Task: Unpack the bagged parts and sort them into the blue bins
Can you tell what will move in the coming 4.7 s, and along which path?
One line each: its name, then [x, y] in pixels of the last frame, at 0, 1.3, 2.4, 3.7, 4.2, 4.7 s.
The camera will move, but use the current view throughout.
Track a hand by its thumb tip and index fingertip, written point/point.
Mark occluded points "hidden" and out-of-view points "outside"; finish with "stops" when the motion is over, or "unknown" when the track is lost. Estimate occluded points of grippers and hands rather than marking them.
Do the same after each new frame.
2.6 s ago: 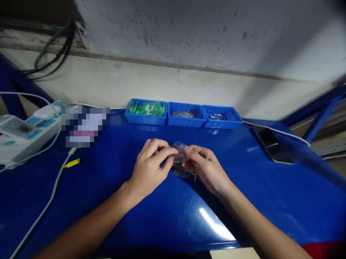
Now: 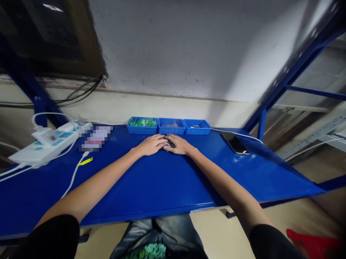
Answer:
small clear plastic bag: hidden [167, 147] [165, 142] [190, 111] hidden hidden
left hand: [165, 144]/[168, 141] [168, 149]/[171, 149] [158, 144]/[164, 142] [151, 142]/[148, 138] [151, 142]/[155, 143] [152, 143]/[162, 143]
right hand: [165, 149]/[164, 137] [166, 140]/[165, 146] [168, 140]/[164, 143] [190, 116]/[188, 114] [166, 137]/[165, 143] [165, 139]/[167, 139]

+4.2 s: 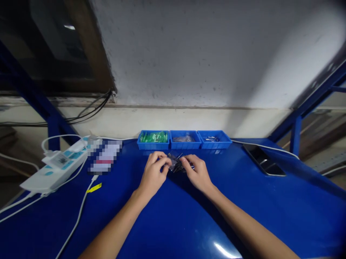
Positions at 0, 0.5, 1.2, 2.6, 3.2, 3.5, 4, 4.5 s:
small clear plastic bag: [175, 164] [176, 162] [178, 166] [198, 128] hidden hidden hidden hidden
left hand: [166, 164]/[171, 165] [167, 166]/[179, 167] [171, 165]/[178, 162] [160, 161]/[162, 161] [168, 160]/[172, 160] [175, 163]/[180, 164] [178, 155]/[181, 161] [172, 162]/[179, 167]
right hand: [184, 160]/[182, 165] [183, 162]/[185, 161] [184, 159]/[181, 166] [207, 137]/[204, 129] [187, 161]/[184, 160] [189, 158]/[184, 161] [188, 164]/[185, 166] [182, 161]/[178, 163]

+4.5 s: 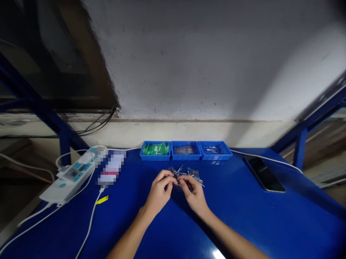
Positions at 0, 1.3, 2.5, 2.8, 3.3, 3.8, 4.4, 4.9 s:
small clear plastic bag: [177, 180] [199, 144] hidden hidden hidden hidden hidden hidden
small clear plastic bag: hidden hidden [176, 174] [173, 182] [174, 178] [176, 175] [183, 171] [197, 144]
left hand: [171, 180]/[178, 185] [171, 178]/[172, 170] [167, 173]/[169, 171] [171, 175]/[172, 175] [173, 181]/[178, 182] [171, 177]/[173, 179] [168, 176]/[168, 172] [165, 177]/[167, 175]
right hand: [180, 180]/[177, 180] [202, 154]/[202, 144] [180, 175]/[181, 178] [182, 181]/[177, 182] [180, 174]/[181, 179] [180, 185]/[175, 184] [190, 177]/[189, 175] [201, 158]/[200, 154]

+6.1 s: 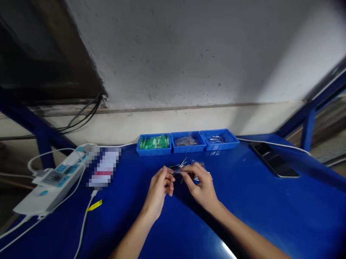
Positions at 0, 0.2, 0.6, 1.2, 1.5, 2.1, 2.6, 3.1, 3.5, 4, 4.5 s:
small clear plastic bag: [176, 170] [174, 176] [177, 169] [176, 172] [183, 170] [249, 130] hidden hidden hidden hidden hidden
thin metal pin: hidden hidden hidden hidden hidden [163, 181] [174, 180] stops
left hand: [167, 167]/[172, 172] [171, 170]/[173, 172] [175, 176]/[180, 174] [170, 172]/[173, 171] [170, 178]/[180, 172] [157, 179]/[159, 182] [168, 179]/[172, 175] [167, 178]/[169, 175] [172, 180]/[172, 173] [168, 178]/[170, 184] [171, 181]/[172, 184]
right hand: [184, 173]/[180, 172] [183, 179]/[174, 173] [183, 170]/[181, 177] [182, 175]/[176, 174] [188, 165]/[186, 167] [242, 137]/[250, 132] [181, 184]/[178, 181] [182, 185]/[180, 186] [182, 182]/[183, 188] [179, 185]/[176, 184] [181, 184]/[180, 184]

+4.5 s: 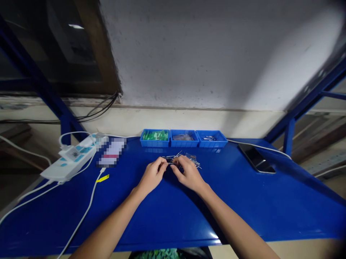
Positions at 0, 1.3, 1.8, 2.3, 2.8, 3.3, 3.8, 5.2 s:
thin metal pin: [170, 165] [183, 158] hidden hidden hidden hidden hidden hidden
thin metal pin: hidden hidden hidden [173, 163] [174, 163] [173, 161] [214, 134] hidden
left hand: [167, 164]/[167, 167] [166, 162]/[167, 169] [162, 158]/[163, 160] [170, 162]/[170, 166] [170, 163]/[171, 166] [169, 161]/[171, 164] [170, 165]/[169, 162] [170, 162]/[171, 162]
right hand: [174, 166]/[174, 167] [187, 157]/[185, 160] [198, 150]/[198, 149] [177, 164]/[177, 166] [177, 164]/[177, 163] [177, 164]/[177, 162] [212, 138]/[220, 134] [179, 161]/[179, 163]

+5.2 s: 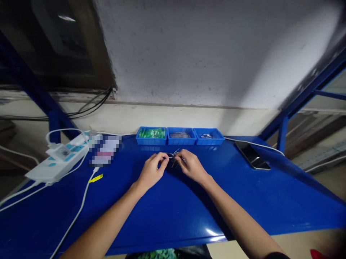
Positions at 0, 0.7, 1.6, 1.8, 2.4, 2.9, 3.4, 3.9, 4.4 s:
thin metal pin: [172, 158] [200, 130] hidden hidden hidden hidden hidden hidden hidden
left hand: [167, 159]/[168, 160] [155, 158]/[155, 166] [164, 158]/[163, 164] [162, 156]/[162, 164] [167, 161]/[166, 164] [168, 162]/[168, 163] [168, 160]/[168, 164] [166, 160]/[166, 165] [172, 160]/[172, 156]
right hand: [176, 158]/[176, 161] [201, 138]/[205, 132] [174, 161]/[173, 158] [174, 160]/[172, 160] [174, 159]/[175, 163] [173, 162]/[173, 164] [174, 162]/[172, 163] [174, 162]/[173, 164] [194, 142]/[192, 142]

